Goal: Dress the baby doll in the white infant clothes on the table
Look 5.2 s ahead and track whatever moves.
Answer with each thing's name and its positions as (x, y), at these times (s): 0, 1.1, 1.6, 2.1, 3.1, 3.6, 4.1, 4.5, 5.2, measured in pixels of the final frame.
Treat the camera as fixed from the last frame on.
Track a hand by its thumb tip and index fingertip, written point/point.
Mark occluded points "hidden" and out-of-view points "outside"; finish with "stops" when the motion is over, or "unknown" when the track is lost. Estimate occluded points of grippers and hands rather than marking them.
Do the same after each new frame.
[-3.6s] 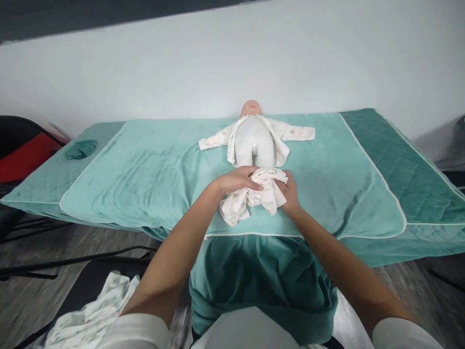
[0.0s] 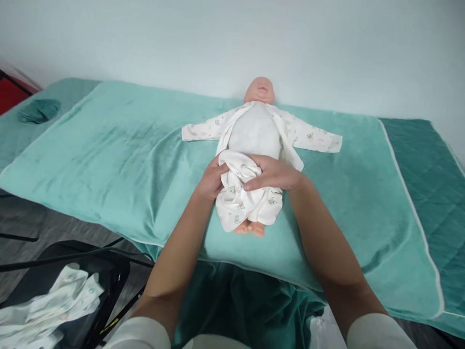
white patterned baby pants: (246, 193) (246, 193) (250, 187) (249, 189) (250, 217) (252, 222) (250, 217) (246, 212) (248, 199)
right hand: (241, 188)/(231, 170) (240, 195)/(237, 184) (245, 159)/(239, 154) (237, 171)/(232, 163) (244, 195)/(242, 194) (250, 198)/(252, 198) (245, 197)/(250, 195) (242, 211)/(237, 197) (248, 179)/(250, 178)

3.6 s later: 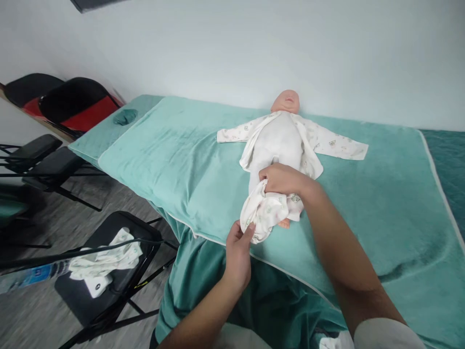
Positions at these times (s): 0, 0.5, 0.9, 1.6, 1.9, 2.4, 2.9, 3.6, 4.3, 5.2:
white patterned baby pants: (267, 210) (266, 205) (263, 200) (266, 190) (267, 185) stops
left hand: (254, 221)/(255, 220) (248, 208)/(250, 205) (243, 188)/(241, 189) (245, 166)/(246, 166) (249, 156)/(250, 158) (244, 159)/(246, 155) (246, 143)/(247, 141) (250, 135)/(251, 133) (230, 135)/(226, 137) (225, 144)/(225, 138)
right hand: (268, 190)/(270, 189) (263, 187)/(268, 186) (260, 194)/(256, 186) (267, 173)/(270, 172) (268, 164)/(272, 164) (291, 150)/(296, 155) (311, 141)/(313, 140) (293, 145)/(292, 145) (316, 139)/(316, 148) (324, 147)/(322, 147)

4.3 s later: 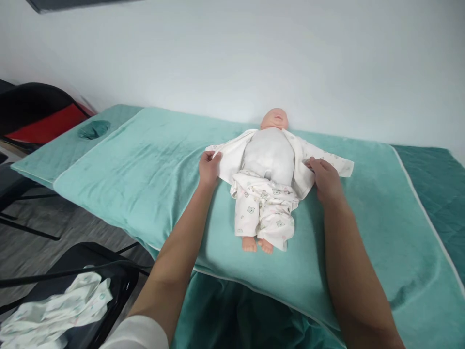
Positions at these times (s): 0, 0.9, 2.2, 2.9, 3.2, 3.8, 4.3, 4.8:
white patterned baby pants: (264, 208) (264, 208) (268, 197) stops
left hand: (220, 153)/(216, 155) (215, 162)/(214, 156) (248, 150)/(244, 153) (248, 155)/(246, 159) (249, 156)/(247, 159) (246, 162)/(240, 164) (243, 157)/(235, 160) (245, 158)/(241, 161)
right hand: (309, 159)/(309, 167) (317, 167)/(316, 167) (284, 154)/(293, 158) (287, 163)/(291, 166) (284, 171)/(290, 169) (290, 165)/(297, 165) (295, 157)/(304, 164) (285, 170)/(290, 169)

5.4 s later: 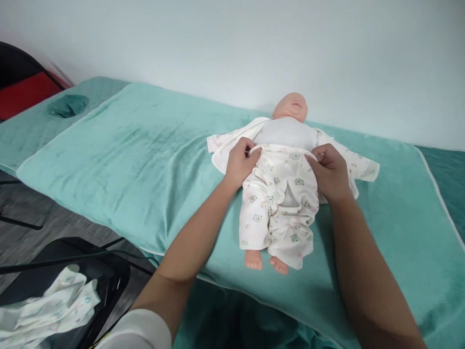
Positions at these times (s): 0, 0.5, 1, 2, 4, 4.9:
left hand: (259, 149)/(253, 152) (251, 150)/(251, 147) (257, 152)/(262, 149) (259, 143)/(267, 148) stops
right hand: (303, 157)/(313, 163) (308, 172)/(314, 174) (312, 166)/(316, 162) (304, 156)/(308, 158) (280, 208)/(273, 191) (345, 185)/(352, 184)

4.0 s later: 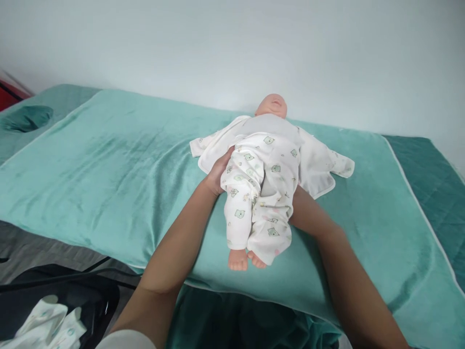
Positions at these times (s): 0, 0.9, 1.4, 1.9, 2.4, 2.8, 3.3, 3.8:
left hand: (237, 145)/(249, 146) (240, 147)/(251, 147) (242, 149)/(253, 150) (245, 150)/(244, 141) (237, 138)/(237, 144) (230, 141)/(231, 145) (242, 149)/(242, 150) (248, 147)/(252, 149)
right hand: (267, 205)/(259, 190) (325, 177)/(332, 175) (342, 175)/(351, 171) (287, 148)/(286, 151) (279, 142)/(296, 154) (302, 133)/(299, 142) (292, 161)/(294, 158) (288, 163)/(288, 160)

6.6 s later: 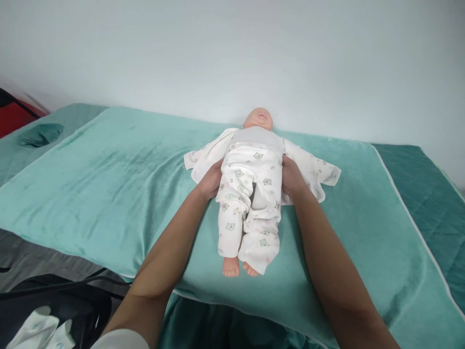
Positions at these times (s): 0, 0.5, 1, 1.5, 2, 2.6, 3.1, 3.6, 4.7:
left hand: (240, 167)/(243, 159) (233, 158)/(239, 156) unknown

